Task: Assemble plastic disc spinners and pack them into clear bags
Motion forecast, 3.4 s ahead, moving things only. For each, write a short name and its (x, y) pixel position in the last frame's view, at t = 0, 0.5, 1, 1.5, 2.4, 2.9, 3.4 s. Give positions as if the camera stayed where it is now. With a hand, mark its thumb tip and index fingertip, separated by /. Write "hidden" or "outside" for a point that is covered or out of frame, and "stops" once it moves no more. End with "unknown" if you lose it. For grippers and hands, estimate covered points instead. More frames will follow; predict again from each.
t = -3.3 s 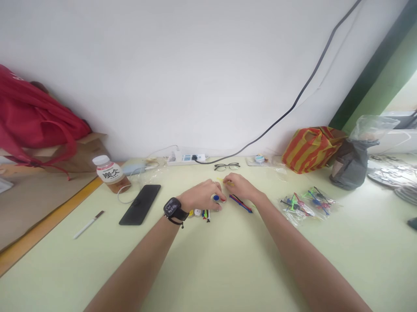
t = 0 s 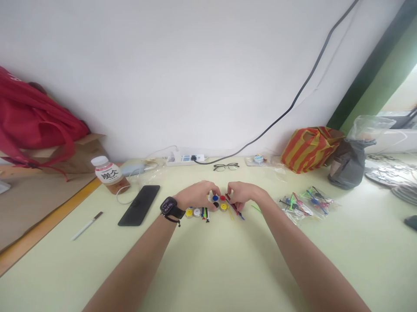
white plastic stick: hidden hidden hidden (253, 195) (239, 201) (244, 196) (240, 206)
white plastic disc: hidden hidden hidden (248, 192) (235, 201) hidden hidden
left hand: (217, 210)/(221, 199) (227, 211)/(226, 202) (215, 212)/(218, 199) (232, 198)/(232, 186) (238, 206)/(242, 205) (231, 216)/(229, 215) unknown
right hand: (232, 207)/(228, 200) (229, 212)/(226, 198) (253, 190)/(252, 190) (246, 192)/(252, 194) (239, 204)/(240, 203) (243, 202)/(238, 198) (256, 207)/(260, 206)

